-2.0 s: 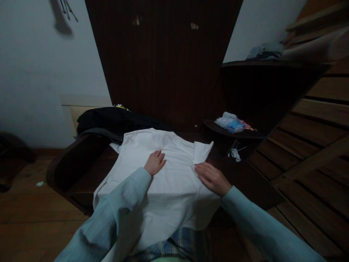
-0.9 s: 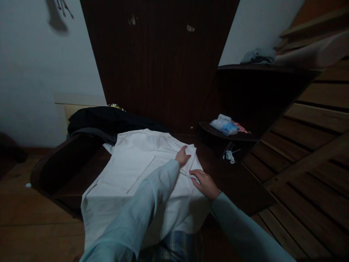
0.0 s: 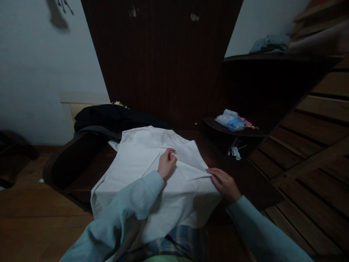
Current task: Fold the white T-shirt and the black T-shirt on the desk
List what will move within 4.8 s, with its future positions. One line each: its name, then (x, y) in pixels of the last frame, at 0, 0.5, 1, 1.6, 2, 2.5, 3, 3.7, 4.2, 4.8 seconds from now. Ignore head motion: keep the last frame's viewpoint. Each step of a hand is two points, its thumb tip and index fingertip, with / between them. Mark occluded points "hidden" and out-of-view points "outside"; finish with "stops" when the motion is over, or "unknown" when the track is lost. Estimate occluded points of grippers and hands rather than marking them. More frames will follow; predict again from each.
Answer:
right hand: (212, 176)/(206, 174) (213, 178)/(209, 179) (194, 149)/(193, 144) (183, 151)/(185, 144) (178, 153)/(177, 147) (189, 143)/(189, 144) (196, 143)/(195, 141) (215, 178)/(209, 174) (203, 170)/(200, 165) (174, 163)/(172, 157)

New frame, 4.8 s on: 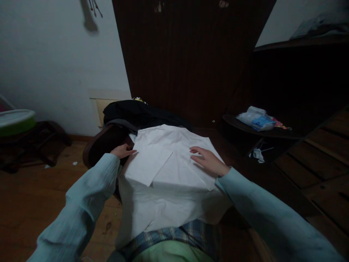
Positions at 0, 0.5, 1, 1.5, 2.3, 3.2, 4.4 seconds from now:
right hand: (191, 158)/(189, 153) (160, 148)/(159, 147) (160, 142)/(160, 148) (160, 144)/(159, 144) (163, 138)/(167, 139) (164, 131)/(164, 131) (180, 142)/(180, 140)

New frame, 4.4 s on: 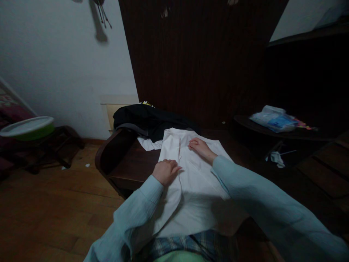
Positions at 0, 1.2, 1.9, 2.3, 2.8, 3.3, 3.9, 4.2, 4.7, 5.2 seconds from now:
left hand: (181, 168)/(177, 167) (189, 162)/(189, 156) (195, 153)/(196, 145) (196, 153)/(200, 152) (194, 149)/(199, 147) (193, 151)/(196, 142) (191, 149)/(192, 142) (190, 153)/(191, 143) (183, 164)/(175, 165) (181, 166)/(175, 167)
right hand: (189, 145)/(189, 143) (224, 151)/(226, 152) (201, 159)/(198, 157) (228, 190)/(232, 188) (235, 203)/(229, 193) (196, 214)/(189, 198) (217, 185)/(223, 188) (215, 180)/(213, 172) (213, 174)/(207, 168) (191, 180)/(188, 167)

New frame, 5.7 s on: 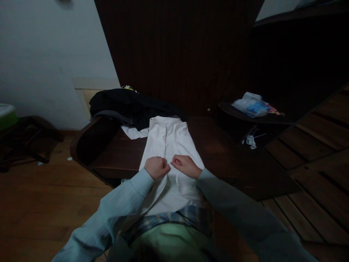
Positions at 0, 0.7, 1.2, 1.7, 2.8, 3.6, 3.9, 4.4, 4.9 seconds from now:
left hand: (168, 166)/(164, 169) (170, 161)/(167, 165) (150, 158)/(145, 157) (150, 161)/(148, 150) (148, 164)/(145, 153) (169, 170)/(171, 169) (172, 178)/(173, 170) (173, 178)/(175, 168) (177, 178)/(178, 172)
right hand: (172, 163)/(174, 166) (172, 166)/(170, 164) (165, 162)/(164, 162) (166, 163)/(168, 162) (167, 163)/(172, 158) (174, 164)/(178, 164) (176, 163)/(175, 160) (174, 159)/(174, 160) unknown

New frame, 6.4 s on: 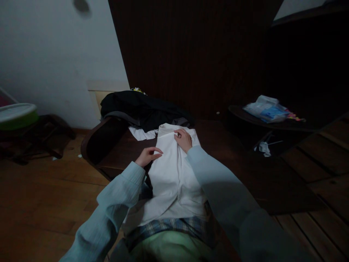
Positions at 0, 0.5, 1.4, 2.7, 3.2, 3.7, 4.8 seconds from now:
left hand: (162, 155)/(162, 152) (164, 137)/(164, 132) (161, 141)/(164, 136) (183, 156)/(180, 144) (182, 155)/(185, 156) (184, 157)/(184, 148) unknown
right hand: (176, 135)/(173, 133) (177, 133)/(173, 131) (186, 131)/(183, 129) (181, 131)/(180, 133) (180, 130)/(180, 134) (197, 131)/(199, 135) (187, 131)/(184, 130)

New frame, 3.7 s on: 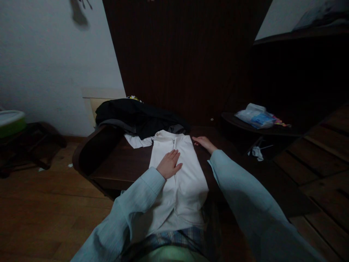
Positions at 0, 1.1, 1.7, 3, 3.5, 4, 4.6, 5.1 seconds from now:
right hand: (193, 137)/(195, 141) (183, 138)/(180, 137) (171, 141)/(173, 141) stops

